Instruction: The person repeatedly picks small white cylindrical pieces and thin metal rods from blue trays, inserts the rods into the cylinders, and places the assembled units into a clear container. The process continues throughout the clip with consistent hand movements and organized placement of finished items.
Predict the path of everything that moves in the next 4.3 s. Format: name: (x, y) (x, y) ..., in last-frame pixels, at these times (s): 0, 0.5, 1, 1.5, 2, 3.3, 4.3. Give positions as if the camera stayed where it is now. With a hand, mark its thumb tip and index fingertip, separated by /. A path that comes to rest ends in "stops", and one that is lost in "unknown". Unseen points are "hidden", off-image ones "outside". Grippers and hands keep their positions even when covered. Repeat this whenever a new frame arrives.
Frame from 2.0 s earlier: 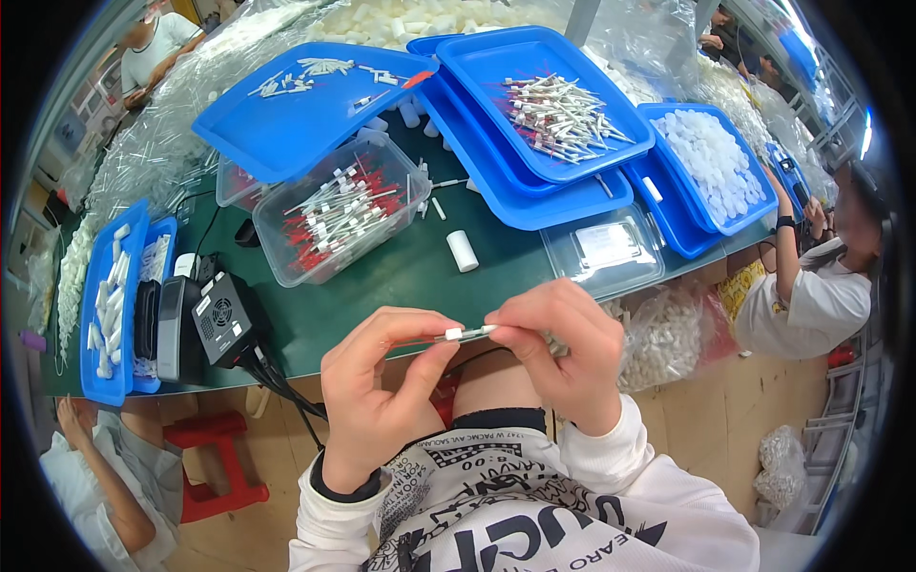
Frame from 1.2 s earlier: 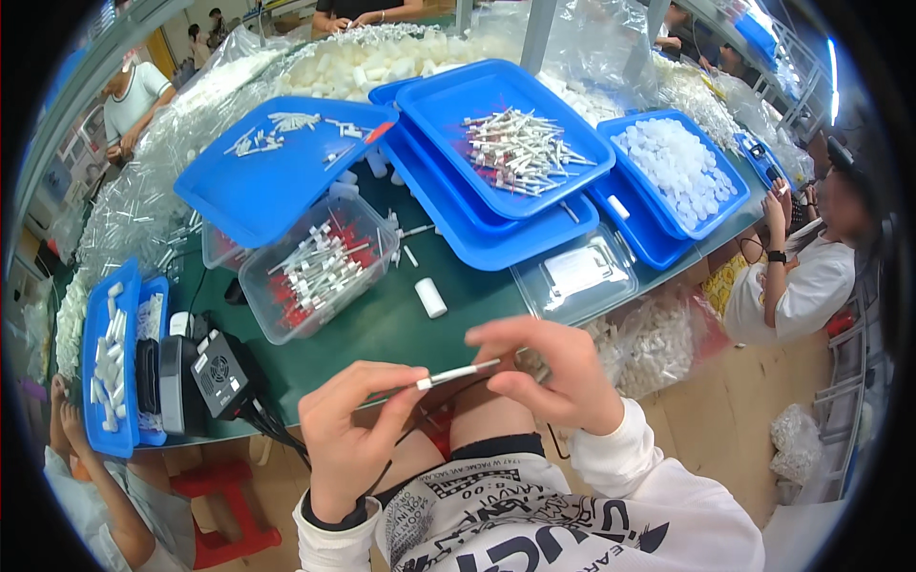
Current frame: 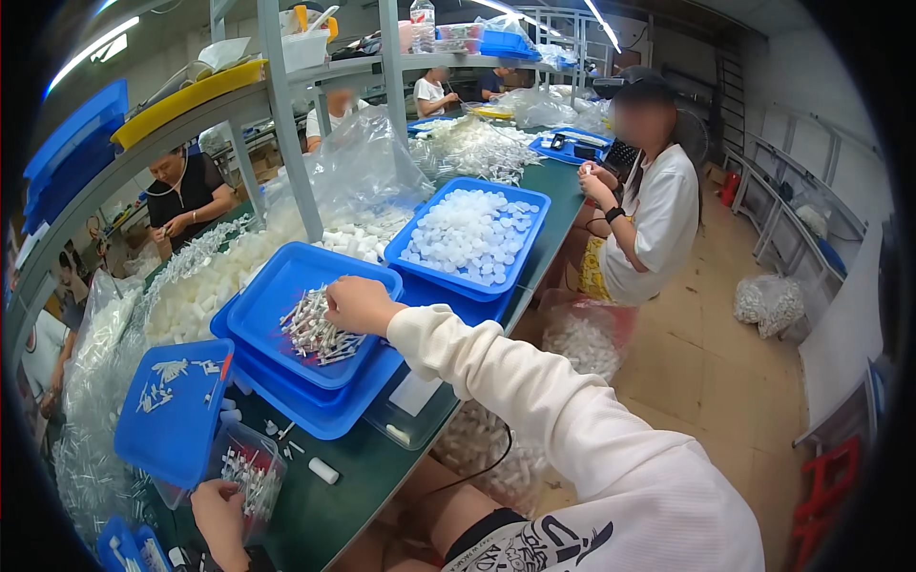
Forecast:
thin wired rod with white collar: hidden hidden hidden hidden (220, 474) (302, 493) (311, 500)
left hand: (239, 499)/(228, 490) (240, 498)/(236, 494) (230, 487)/(225, 482) (241, 487)/(238, 483) (219, 483)/(219, 477) (292, 510)/(286, 497) (311, 512)/(291, 505)
right hand: (333, 312)/(335, 305) (339, 316)/(339, 303) (268, 408)/(271, 393) (190, 386)/(178, 378) (190, 362)/(186, 359) (335, 487)/(306, 477) (341, 489)/(326, 481)

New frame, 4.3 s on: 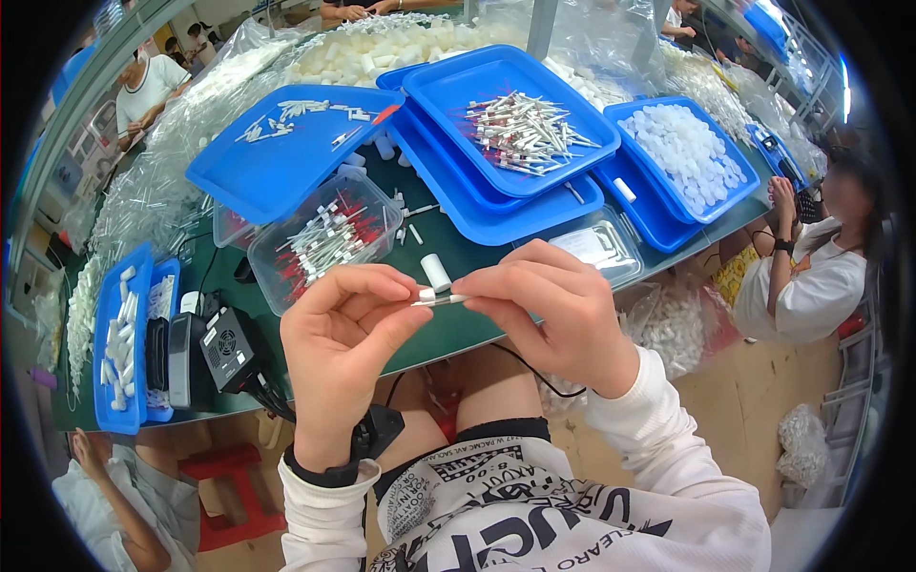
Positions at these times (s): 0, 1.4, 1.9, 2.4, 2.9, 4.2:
thin wired rod with white collar: (431, 299) (457, 342) (466, 345) (458, 329) hidden hidden
small white sleeve: (461, 297) (482, 333) (479, 340) (472, 325) hidden hidden
left hand: (418, 314)/(399, 293) (448, 346)/(438, 339) (442, 351)/(442, 342) (446, 336)/(444, 329) (364, 261)/(360, 256) (293, 263)/(301, 243)
right hand: (476, 304)/(470, 285) (490, 337)/(492, 325) (491, 343)/(496, 331) (489, 340)/(496, 326) (533, 107)/(544, 104) (353, 127)/(358, 123)

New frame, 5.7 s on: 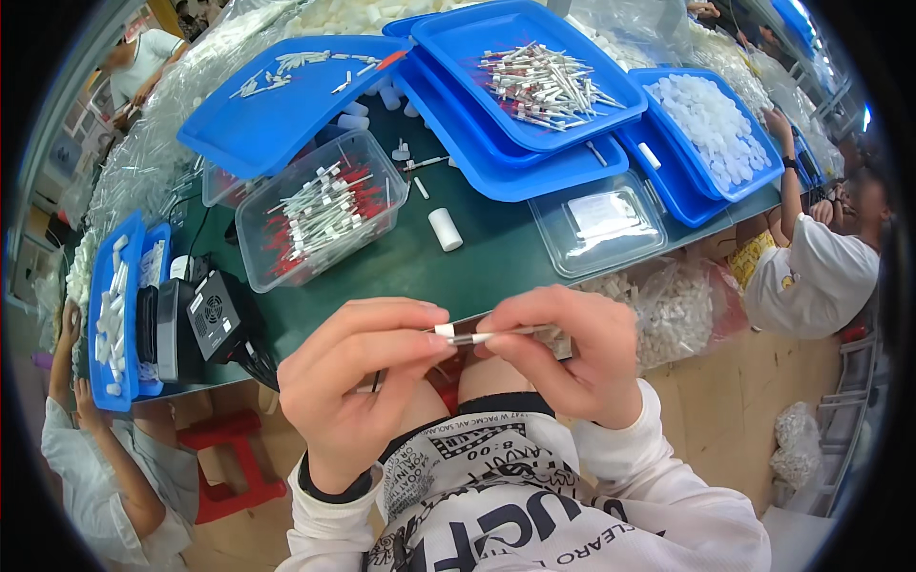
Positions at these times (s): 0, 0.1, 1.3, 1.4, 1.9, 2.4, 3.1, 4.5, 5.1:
small white sleeve: hidden hidden hidden hidden hidden hidden hidden (488, 269) (457, 296)
left hand: (432, 346)/(430, 336) (436, 346)/(429, 331) (444, 349)/(446, 336) (445, 343)/(448, 328) (363, 260)/(350, 235) (276, 207)/(277, 181) (337, 238)/(333, 231) (315, 190)/(307, 184) (286, 284)/(273, 252)
right hand: (488, 341)/(490, 326) (483, 336)/(486, 321) (480, 343)/(475, 321) (481, 340)/(474, 316) (564, 83)/(568, 82) (427, 50)/(432, 42) (348, 66)/(347, 65) (487, 252)/(490, 245) (467, 307)/(446, 273)

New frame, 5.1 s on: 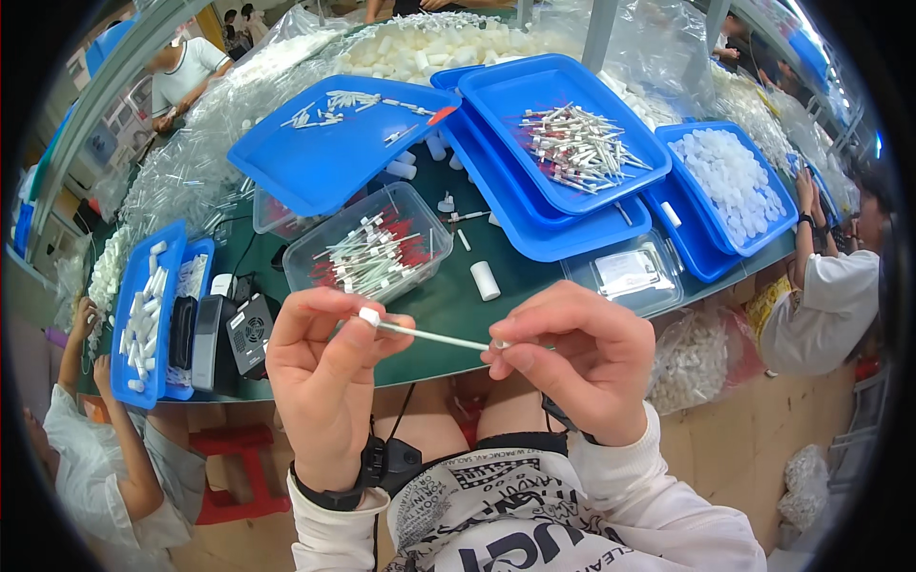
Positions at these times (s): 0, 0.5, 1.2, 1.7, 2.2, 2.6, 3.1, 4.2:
thin wired rod with white collar: (396, 327) (456, 350) (456, 358) (609, 124) hidden hidden hidden hidden
small white sleeve: (502, 346) (493, 349) (483, 353) hidden hidden hidden hidden hidden
thin wired rod with white collar: hidden hidden hidden hidden hidden (341, 280) (434, 316) (482, 399)
small white sleeve: hidden hidden hidden hidden hidden hidden (435, 293) (415, 406)
left hand: (356, 324)/(344, 295) (438, 356)/(427, 343) (439, 365)/(423, 348) (384, 286)/(380, 268) (374, 282)/(377, 265) (361, 265)/(360, 256) (425, 317)/(423, 305) (379, 409)/(374, 393)
right hand: (509, 355)/(496, 327) (504, 338)/(496, 318) (495, 362)/(504, 344) (583, 126)/(591, 122) (370, 111)/(366, 112) (374, 93)/(371, 92) (457, 309)/(447, 287) (500, 407)/(494, 393)

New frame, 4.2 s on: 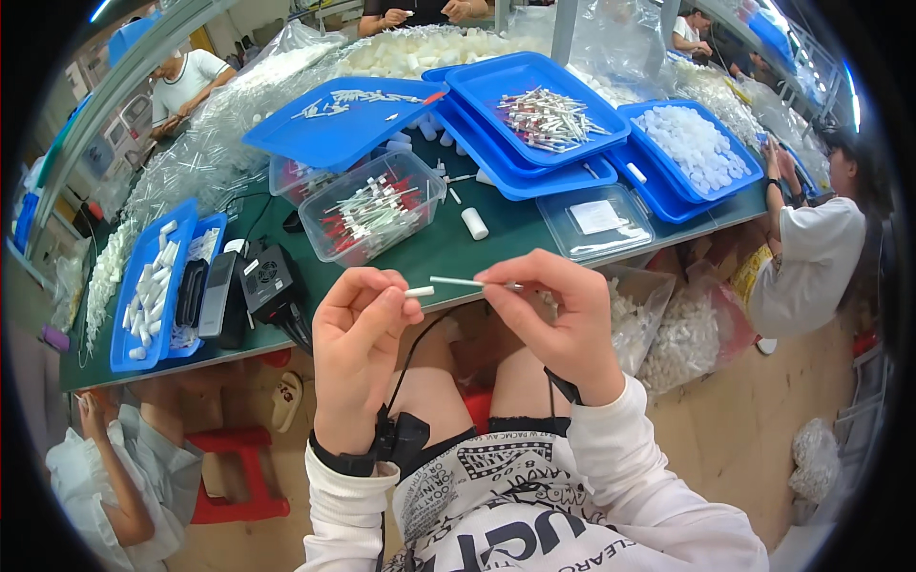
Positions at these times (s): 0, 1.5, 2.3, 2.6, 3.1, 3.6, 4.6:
thin wired rod with white collar: (478, 283) (493, 310) (484, 283) (479, 289) (455, 267) (425, 269) (455, 288)
small white sleeve: (419, 292) hidden (465, 288) (458, 288) hidden hidden (472, 283)
left hand: (387, 295)/(383, 280) (461, 327)/(466, 307) (451, 295)/(451, 282) (449, 293)/(450, 285) (464, 296)/(453, 267) (450, 274)/(439, 259) (448, 296)/(450, 280)
right hand: (494, 291)/(488, 276) (499, 312)/(493, 299) (486, 288)/(482, 276) (484, 290)/(480, 277) (462, 272)/(460, 240) (464, 290)/(456, 262) (482, 284)/(483, 272)

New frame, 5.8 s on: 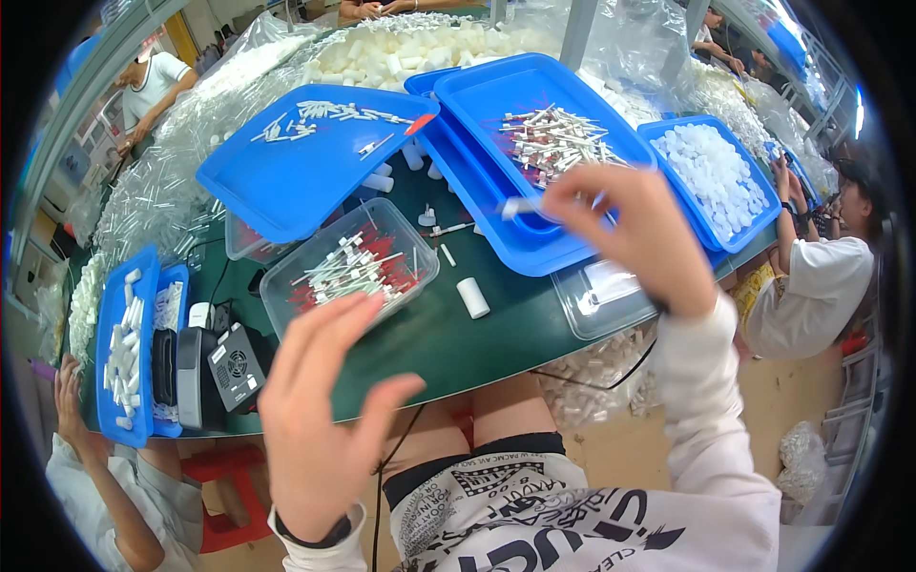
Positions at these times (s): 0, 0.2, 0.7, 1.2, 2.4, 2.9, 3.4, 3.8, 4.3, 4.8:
thin wired rod with white collar: hidden hidden hidden (313, 300) (454, 365) (450, 357) (472, 363) (451, 323) hidden hidden
small white sleeve: hidden hidden hidden hidden (493, 355) (490, 350) (481, 361) (462, 319) hidden hidden
left hand: (402, 376)/(372, 302) (332, 291)/(329, 272) (322, 288)/(314, 281) (311, 308)/(344, 303) (434, 375)/(447, 359) (436, 374)/(433, 351) (454, 375)/(459, 363) (440, 330)/(435, 299) (354, 288)/(353, 277) (345, 269)/(343, 263)
right hand: (556, 212)/(554, 205) (578, 115)/(585, 111) (363, 99)/(363, 96) (362, 96)/(363, 92) (503, 359)/(503, 345) (499, 353)/(500, 341) (487, 368)/(484, 350) (477, 324)/(474, 307) (441, 94)/(443, 84) (385, 103)/(383, 94)

